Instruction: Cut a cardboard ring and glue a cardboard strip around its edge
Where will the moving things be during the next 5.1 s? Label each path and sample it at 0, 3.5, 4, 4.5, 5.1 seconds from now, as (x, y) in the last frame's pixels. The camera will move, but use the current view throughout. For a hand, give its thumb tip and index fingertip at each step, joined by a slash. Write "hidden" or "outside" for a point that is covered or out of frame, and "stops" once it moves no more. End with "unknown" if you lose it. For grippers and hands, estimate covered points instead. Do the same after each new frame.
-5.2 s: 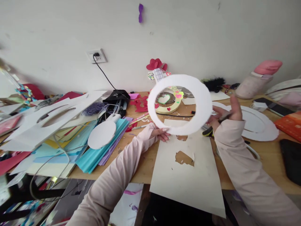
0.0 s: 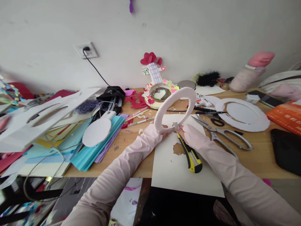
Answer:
white cardboard ring: hidden hidden hidden (164, 100) (174, 97)
yellow and black utility knife: hidden (192, 151) (185, 151) (203, 132) (199, 134)

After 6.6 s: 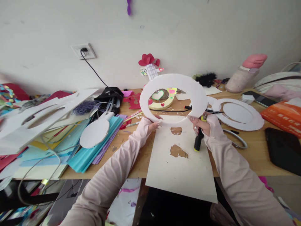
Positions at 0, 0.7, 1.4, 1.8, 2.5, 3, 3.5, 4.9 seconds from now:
white cardboard ring: (174, 100) (176, 100) (174, 110) (176, 107) (172, 106) (168, 114) (172, 130) (172, 130)
yellow and black utility knife: (200, 133) (201, 133) (204, 137) (203, 136) (198, 136) (197, 146) stops
left hand: (163, 122)/(161, 121) (164, 130)/(160, 129) (151, 116)/(152, 118) (153, 115)/(148, 111) (159, 118)/(158, 120) (157, 119)/(152, 115) (136, 96)/(151, 99) (158, 113)/(167, 120)
right hand: (185, 117)/(193, 120) (187, 114)/(197, 119) (187, 119)/(198, 124) (190, 117)/(199, 122) (184, 118)/(193, 122) (192, 111)/(193, 118) (173, 120)/(176, 110) (183, 104)/(181, 98)

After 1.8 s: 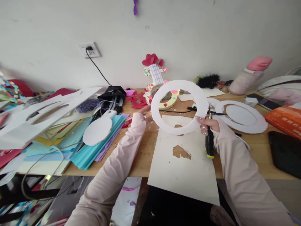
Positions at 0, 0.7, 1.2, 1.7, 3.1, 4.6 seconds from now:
white cardboard ring: (179, 107) (175, 107) (171, 114) (175, 130) (175, 130) (175, 133)
yellow and black utility knife: (209, 136) (203, 137) (202, 147) stops
left hand: (156, 115)/(151, 111) (162, 118)/(161, 120) (160, 119)/(155, 115) (141, 96)/(155, 99) (163, 113)/(171, 121) (158, 121)/(152, 126)
right hand: (194, 118)/(202, 123) (187, 119)/(196, 123) (195, 112)/(196, 119) (176, 120)/(179, 111) (186, 105)/(184, 99) (196, 130)/(187, 124)

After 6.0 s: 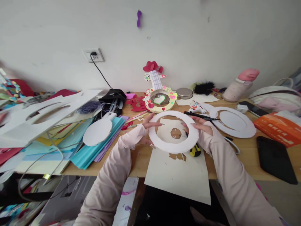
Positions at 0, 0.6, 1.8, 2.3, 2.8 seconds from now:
white cardboard ring: (174, 131) (173, 137) (172, 139) (172, 139) (175, 129)
left hand: (155, 148)/(159, 129) (155, 126)/(154, 127) (157, 127)/(154, 129) (158, 127)/(157, 127) (157, 129)/(156, 130)
right hand: (189, 126)/(192, 118) (187, 128)/(190, 120) (186, 127)/(187, 122) unknown

